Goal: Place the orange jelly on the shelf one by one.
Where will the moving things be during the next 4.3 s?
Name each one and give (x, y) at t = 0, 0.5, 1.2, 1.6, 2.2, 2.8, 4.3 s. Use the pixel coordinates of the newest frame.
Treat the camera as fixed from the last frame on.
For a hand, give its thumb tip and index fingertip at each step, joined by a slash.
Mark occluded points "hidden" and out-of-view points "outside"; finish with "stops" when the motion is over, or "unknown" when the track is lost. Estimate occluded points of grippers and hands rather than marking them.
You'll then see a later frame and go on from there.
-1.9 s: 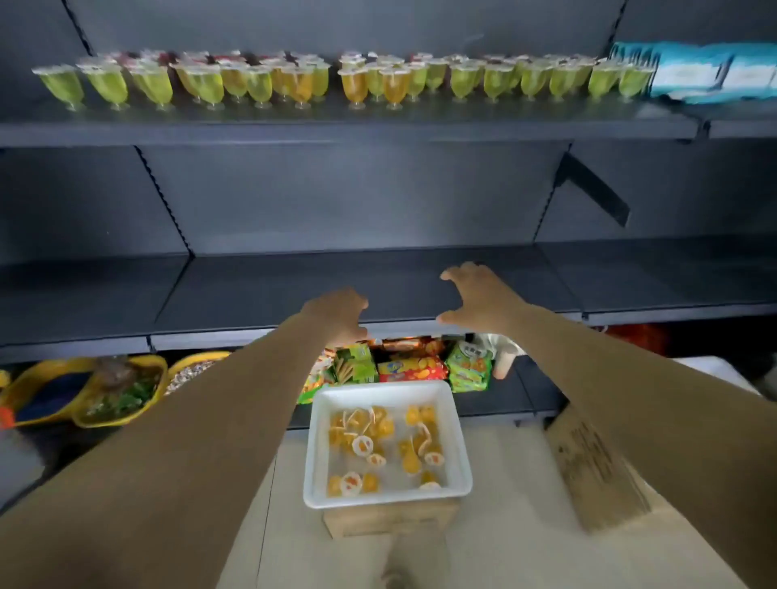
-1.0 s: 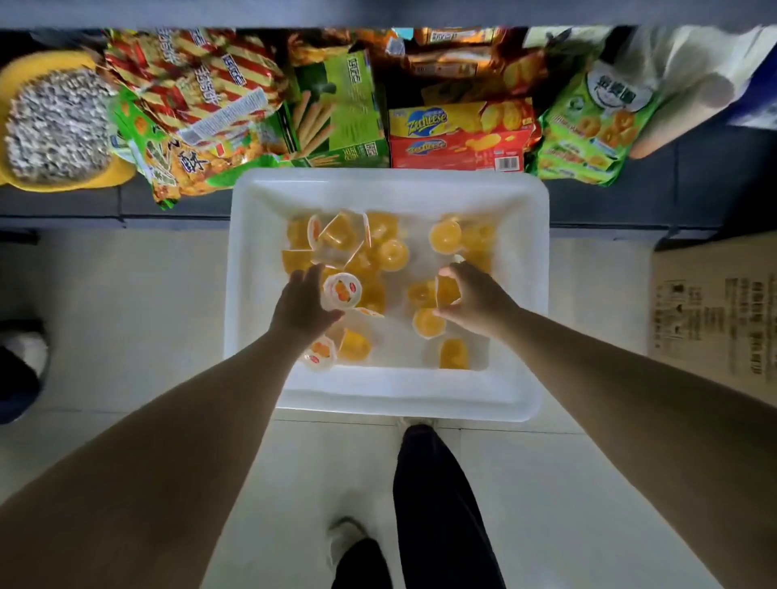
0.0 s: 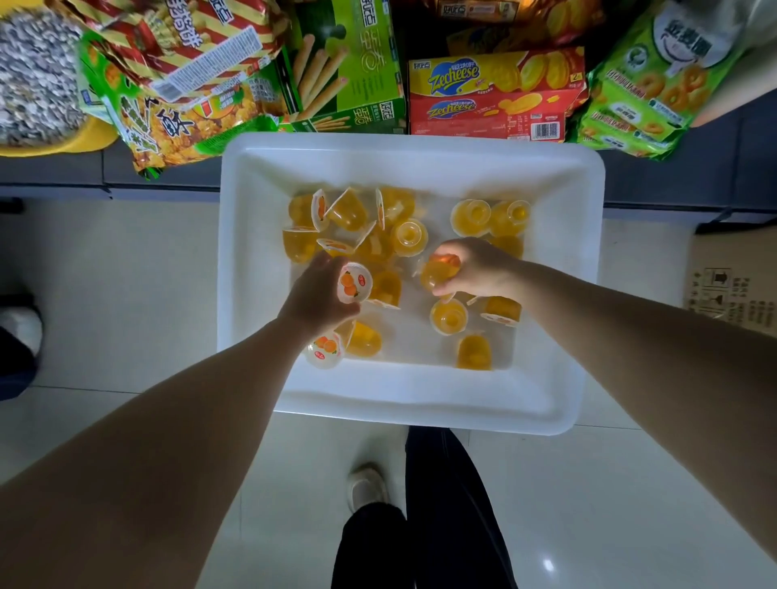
orange jelly cup: (439, 271) (455, 292) hidden hidden hidden hidden hidden
left hand: (363, 303)/(348, 258) (359, 272)/(363, 263) unknown
right hand: (429, 292)/(428, 255) (447, 285)/(447, 263) unknown

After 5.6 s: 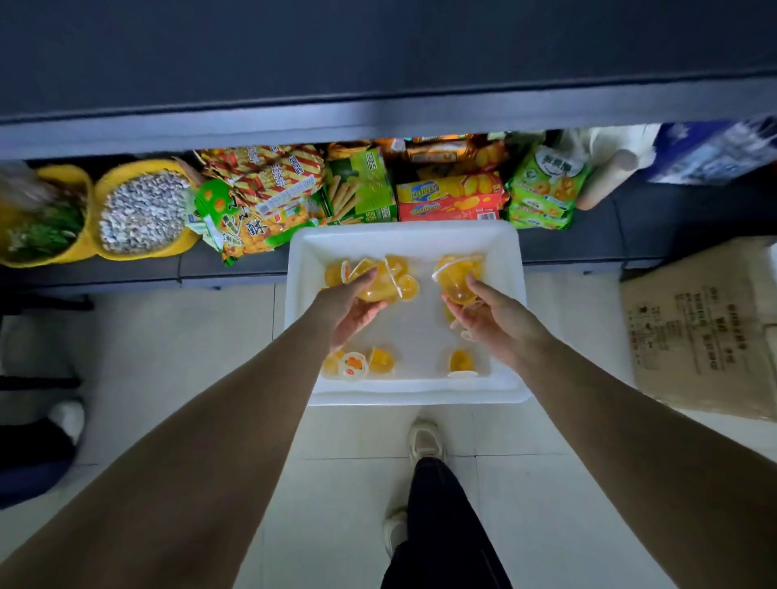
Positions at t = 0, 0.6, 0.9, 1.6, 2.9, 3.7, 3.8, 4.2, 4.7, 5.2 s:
orange jelly cup: (473, 327) (473, 327) (473, 327) (473, 327) (473, 327) (473, 327) (473, 327) (473, 327) (444, 324) (437, 333)

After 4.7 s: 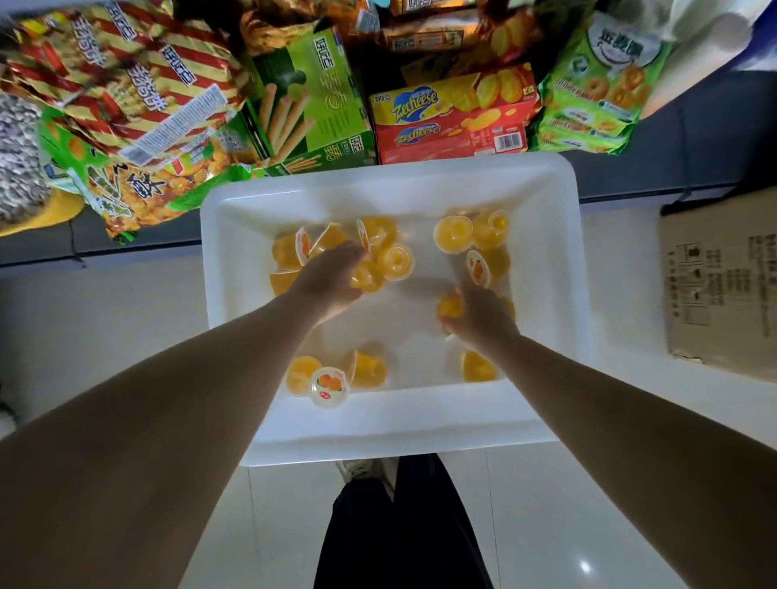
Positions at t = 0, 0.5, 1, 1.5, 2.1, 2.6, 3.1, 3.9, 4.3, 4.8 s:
orange jelly cup: (364, 274) (361, 285) (361, 293) (347, 293) hidden hidden hidden hidden hidden hidden
orange jelly cup: (452, 308) (444, 324) (442, 325) (453, 298) hidden hidden hidden hidden hidden hidden
left hand: (364, 288)/(367, 250) (351, 276)/(363, 251) (366, 306)/(352, 269) (363, 278)/(357, 291) unknown
right hand: (440, 313)/(454, 290) (428, 328)/(441, 299) (429, 323)/(442, 302) (466, 288)/(449, 284) unknown

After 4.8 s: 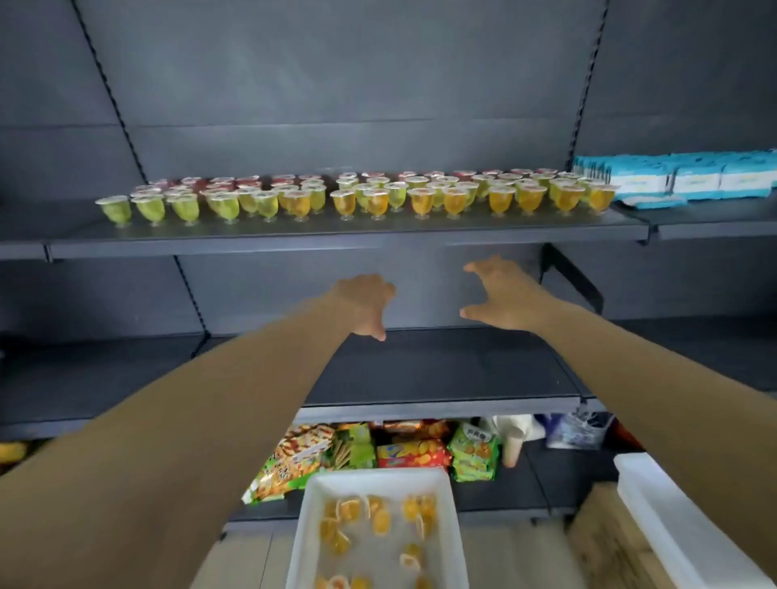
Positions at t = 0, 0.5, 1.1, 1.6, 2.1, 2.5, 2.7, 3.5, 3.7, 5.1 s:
orange jelly cup: (340, 543) (340, 543) (338, 537) (344, 545) (349, 546) (346, 511) (333, 481) (13, 248) outside (101, 215)
orange jelly cup: (412, 556) (412, 556) (406, 547) (403, 561) (401, 560) (387, 512) (370, 473) (107, 231) (73, 181) (137, 213)
left hand: (388, 332)/(388, 289) (350, 498)/(345, 465) (342, 542)/(329, 529) (349, 545)/(340, 537) (356, 548)/(346, 537) (354, 516)/(343, 510) (339, 487)/(335, 479) (24, 256)/(34, 242) outside (79, 244)/(63, 246)
right hand: (459, 310)/(466, 261) (415, 472)/(419, 435) (421, 546)/(406, 539) (408, 562)/(398, 547) (399, 569)/(399, 549) (385, 522)/(391, 506) (364, 485)/(374, 471) (101, 240)/(130, 220) (63, 187)/(103, 166) (145, 231)/(166, 214)

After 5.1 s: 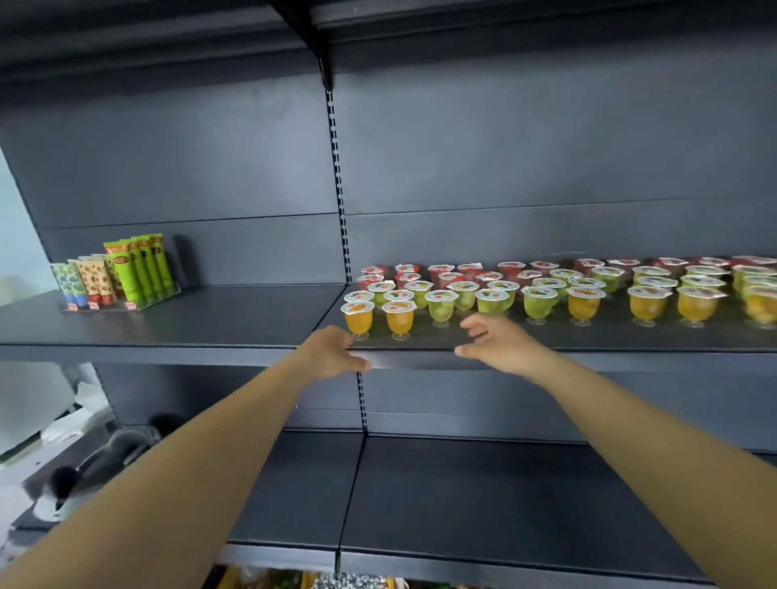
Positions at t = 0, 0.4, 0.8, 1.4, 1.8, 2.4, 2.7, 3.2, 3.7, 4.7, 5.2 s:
orange jelly cup: outside outside outside outside outside outside outside outside outside (475, 314) (460, 314)
orange jelly cup: outside outside outside outside outside outside outside outside outside (545, 315) (505, 313)
left hand: (369, 364)/(352, 365) (492, 546)/(465, 466) outside outside outside outside outside outside outside (491, 310)/(468, 304) (471, 321)/(456, 311)
right hand: (452, 351)/(457, 325) (670, 570)/(640, 469) outside outside outside outside outside outside outside (531, 321)/(534, 304) (496, 323)/(502, 305)

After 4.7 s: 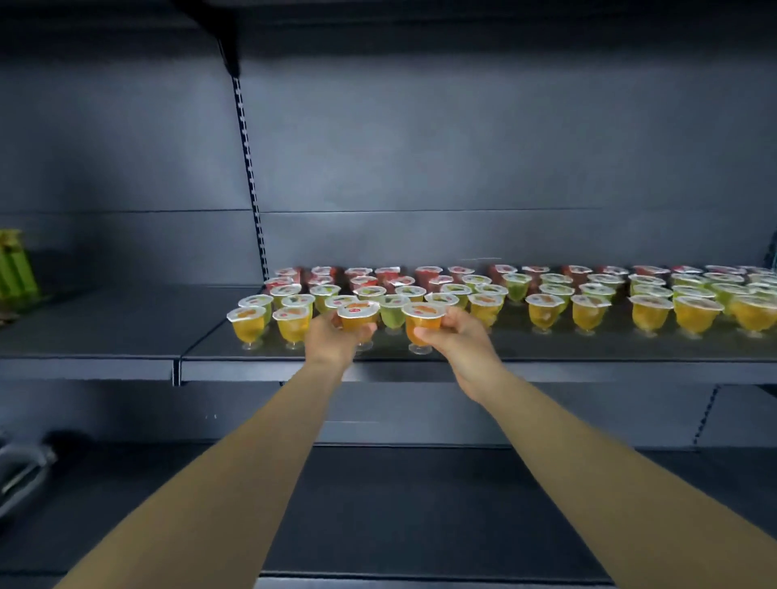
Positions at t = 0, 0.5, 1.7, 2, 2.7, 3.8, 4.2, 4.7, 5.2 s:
orange jelly cup: (422, 325) (398, 322) stops
orange jelly cup: outside outside outside outside outside outside outside outside (625, 538)
orange jelly cup: outside outside outside outside outside outside outside outside (758, 569)
left hand: (375, 319)/(356, 311) (365, 329)/(354, 318) outside/(441, 514) outside outside outside outside outside (649, 568)/(647, 561)
right hand: (413, 331)/(418, 313) (392, 331)/(401, 312) outside/(626, 498) outside outside outside outside outside outside/(739, 553)

